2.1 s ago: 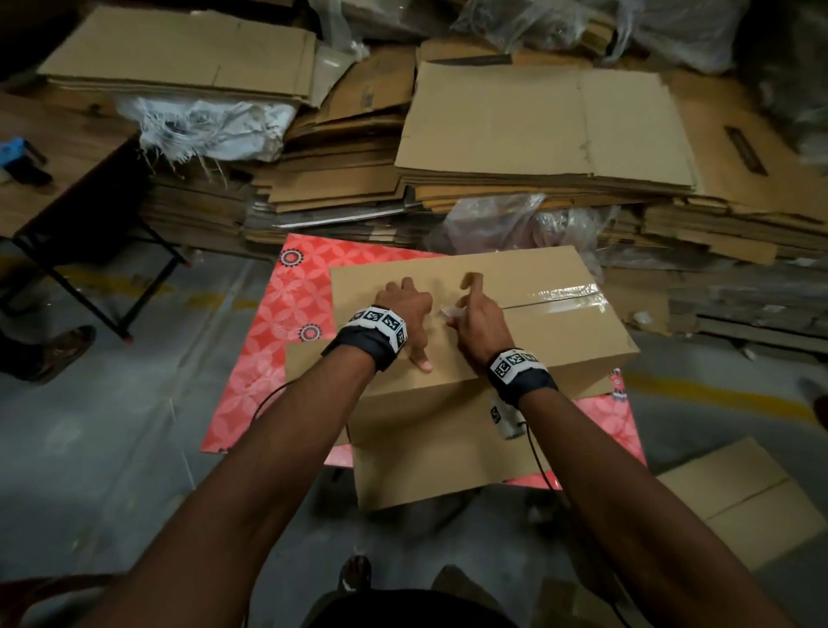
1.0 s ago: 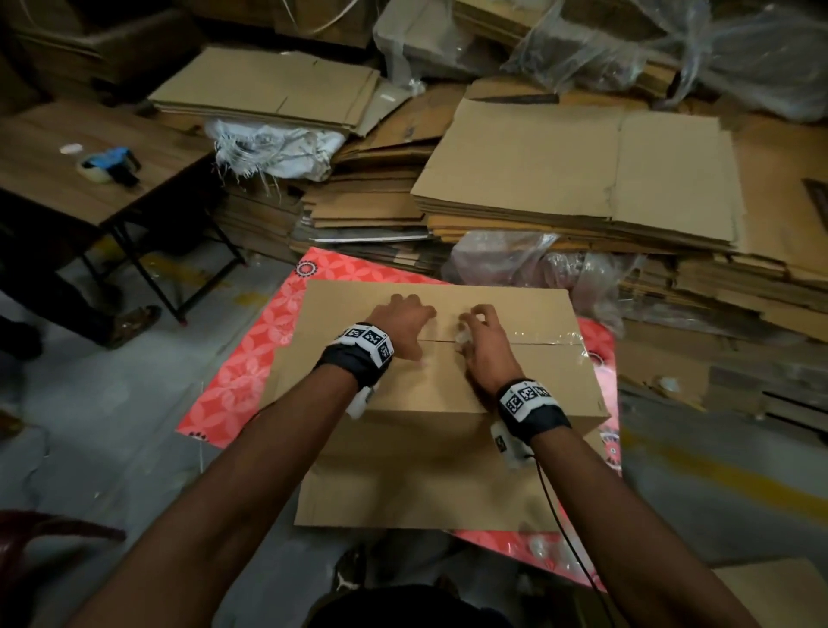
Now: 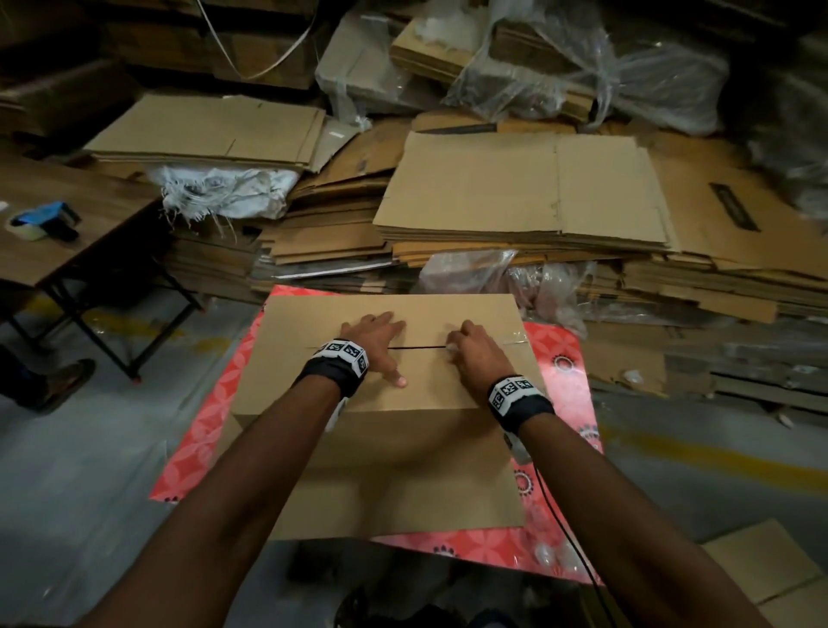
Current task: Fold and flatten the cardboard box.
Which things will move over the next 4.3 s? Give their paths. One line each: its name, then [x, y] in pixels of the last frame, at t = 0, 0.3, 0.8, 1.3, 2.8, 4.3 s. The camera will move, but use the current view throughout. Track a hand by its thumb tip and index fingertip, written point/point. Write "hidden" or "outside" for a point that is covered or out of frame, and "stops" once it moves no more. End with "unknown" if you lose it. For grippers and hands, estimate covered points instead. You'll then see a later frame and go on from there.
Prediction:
brown cardboard box: [388, 391] [384, 392] [383, 388] [375, 386] [374, 388] [374, 380]
strip of clear tape: [458, 341] [469, 331] [464, 334] [504, 310] [539, 362] [581, 550]
left hand: [401, 384]/[400, 323] [440, 384]/[431, 337] [453, 397]/[433, 351] [444, 394]/[465, 339] [476, 426]/[489, 363] [525, 437]/[523, 360]
right hand: [454, 356]/[451, 346] [469, 346]/[464, 311] [465, 339]/[469, 329] [503, 308]/[497, 304] [532, 365]/[527, 363] [598, 563]/[592, 548]

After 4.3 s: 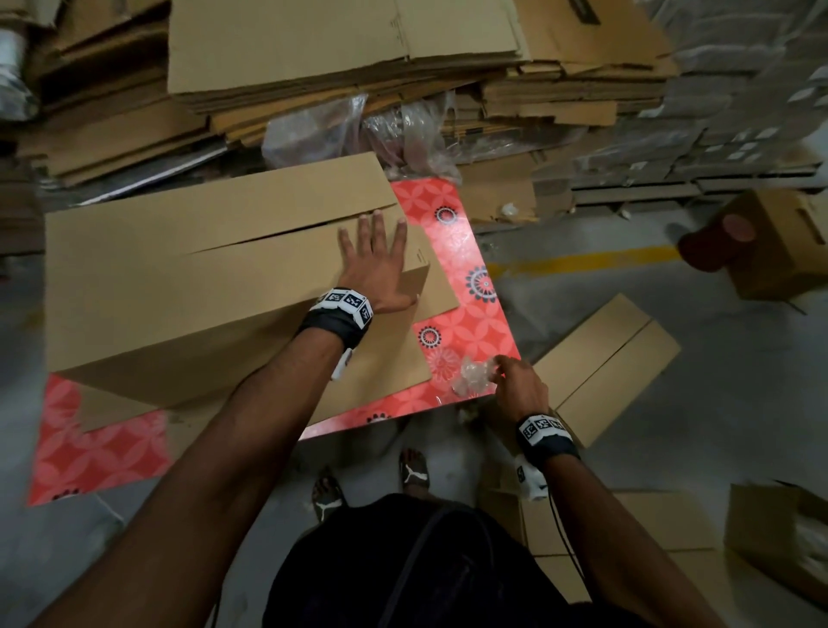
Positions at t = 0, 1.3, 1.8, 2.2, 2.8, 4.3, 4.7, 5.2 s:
brown cardboard box: [239, 291] [229, 287] [254, 261] [256, 249] [280, 240] [251, 237] [247, 233] [261, 209]
left hand: [418, 297]/[397, 220] [382, 299]/[396, 230] [292, 300]/[331, 282] [355, 265]/[345, 245] [349, 264]/[348, 245] [256, 350]/[238, 265] [277, 339]/[244, 262] [300, 311]/[258, 248]
right hand: [500, 377]/[495, 367] [432, 264]/[430, 255] [342, 261]/[354, 222] [369, 237]/[355, 218] [421, 195]/[418, 189] [289, 269]/[276, 258] [304, 232]/[287, 218] [432, 278]/[422, 269]

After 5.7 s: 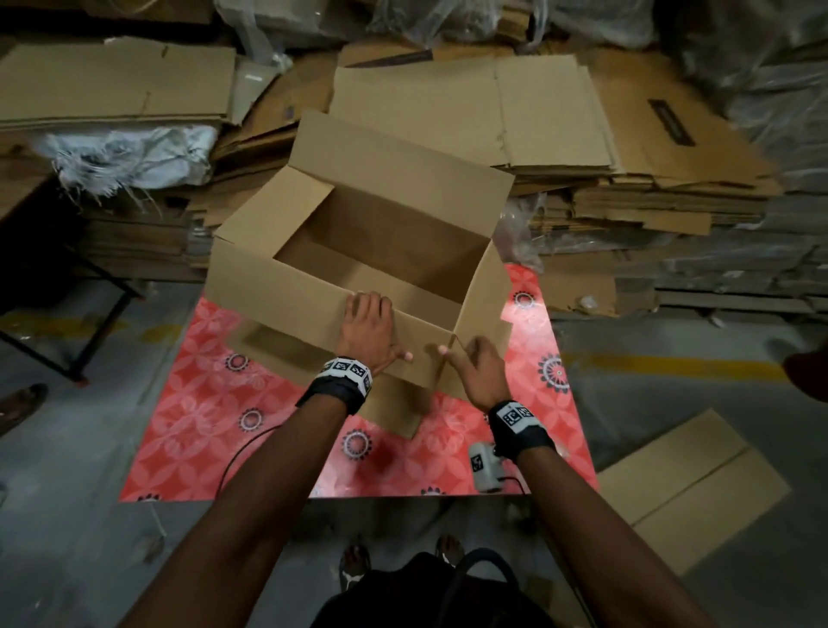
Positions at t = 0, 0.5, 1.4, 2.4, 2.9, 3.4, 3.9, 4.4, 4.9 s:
brown cardboard box: [369, 272] [402, 282] [413, 299] [393, 284] [375, 291] [381, 293] stops
left hand: [416, 358]/[382, 310] [352, 321]/[337, 301] [372, 313]/[354, 321] [246, 304]/[239, 283] [280, 350]/[247, 336] [310, 376]/[259, 310] [294, 341]/[309, 325] [303, 306]/[223, 273] [302, 323]/[235, 330]
right hand: [442, 346]/[460, 346] [506, 332]/[507, 309] [372, 367]/[380, 345] [343, 338]/[357, 327] [322, 338]/[339, 330] [311, 360]/[332, 309] [438, 339]/[425, 321] [436, 292]/[517, 260] [464, 324]/[506, 327]

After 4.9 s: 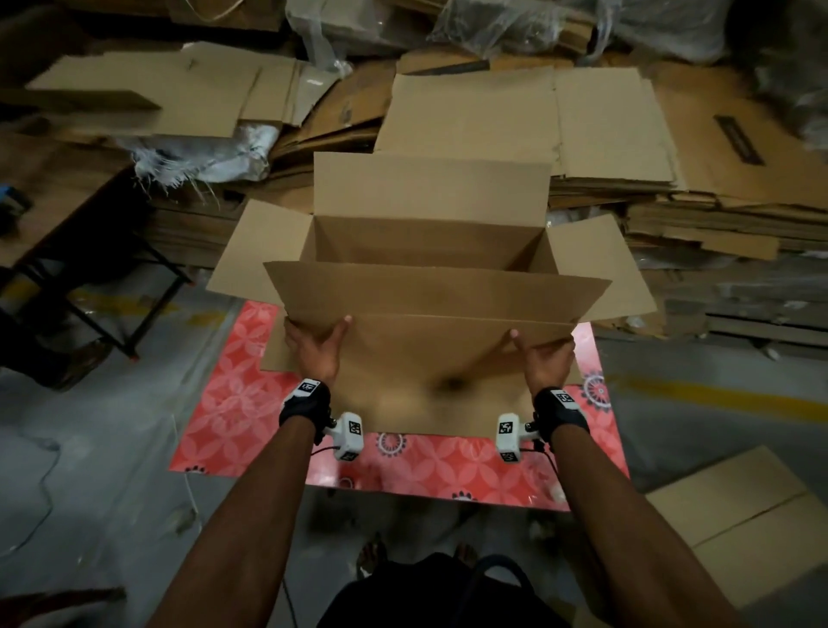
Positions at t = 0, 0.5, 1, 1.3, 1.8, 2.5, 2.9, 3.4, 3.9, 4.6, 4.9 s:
brown cardboard box: [430, 295] [427, 292] [430, 274] [437, 281] [439, 305] [438, 301] [437, 296] [397, 293] [356, 327] [381, 349] [382, 350]
left hand: [352, 317]/[288, 318] [354, 351]/[319, 343] [343, 289]/[304, 261] [353, 279]/[325, 254] [361, 305]/[346, 275] [395, 392]/[406, 334] [304, 362]/[275, 300] [270, 379]/[271, 319] [287, 400]/[304, 361] [358, 460]/[355, 418] [366, 445]/[356, 413]
right hand: [510, 331]/[551, 338] [492, 359]/[553, 356] [502, 295]/[558, 268] [507, 296]/[562, 261] [508, 315]/[533, 290] [438, 398]/[440, 337] [434, 376]/[432, 320] [394, 370]/[390, 321] [385, 404]/[397, 370] [419, 464]/[406, 419] [421, 459]/[408, 417]

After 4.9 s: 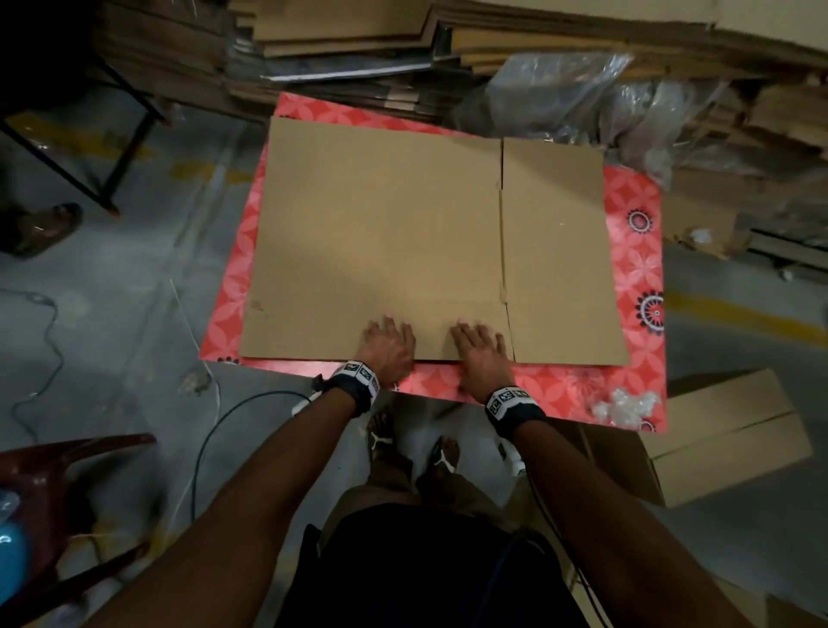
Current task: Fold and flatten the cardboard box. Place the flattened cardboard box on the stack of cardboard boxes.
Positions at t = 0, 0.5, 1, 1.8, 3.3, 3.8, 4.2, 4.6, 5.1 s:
brown cardboard box: [435, 249] [467, 251] [517, 240] [526, 281] [656, 35] outside outside outside outside
left hand: [412, 351]/[400, 316] [429, 298]/[414, 291] [420, 246]/[445, 211] [391, 270]/[413, 231] outside outside outside outside outside
right hand: [468, 369]/[457, 325] [494, 298]/[481, 288] [514, 226]/[501, 202] [500, 276]/[496, 261] outside outside outside outside outside

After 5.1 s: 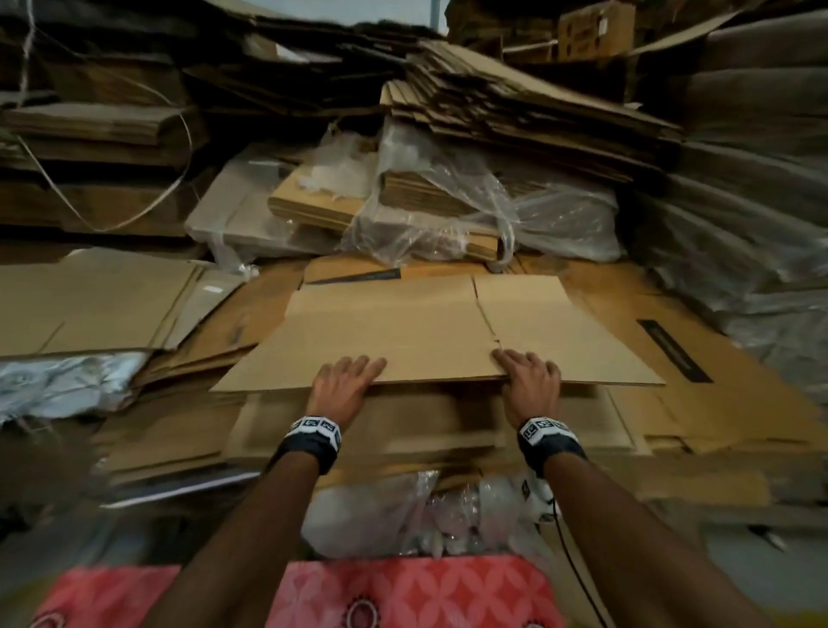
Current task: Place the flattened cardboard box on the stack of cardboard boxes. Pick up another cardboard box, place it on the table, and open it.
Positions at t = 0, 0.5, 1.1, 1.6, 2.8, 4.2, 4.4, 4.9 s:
brown cardboard box: [437, 334] [436, 364] [433, 371] [437, 376] [437, 376] hidden hidden hidden
left hand: [349, 389]/[380, 360] [364, 448]/[380, 408] [362, 462]/[378, 418] [356, 474]/[370, 453] outside outside outside outside
right hand: [515, 387]/[495, 353] [506, 441]/[490, 401] [507, 451]/[490, 410] [521, 477]/[498, 441] unknown

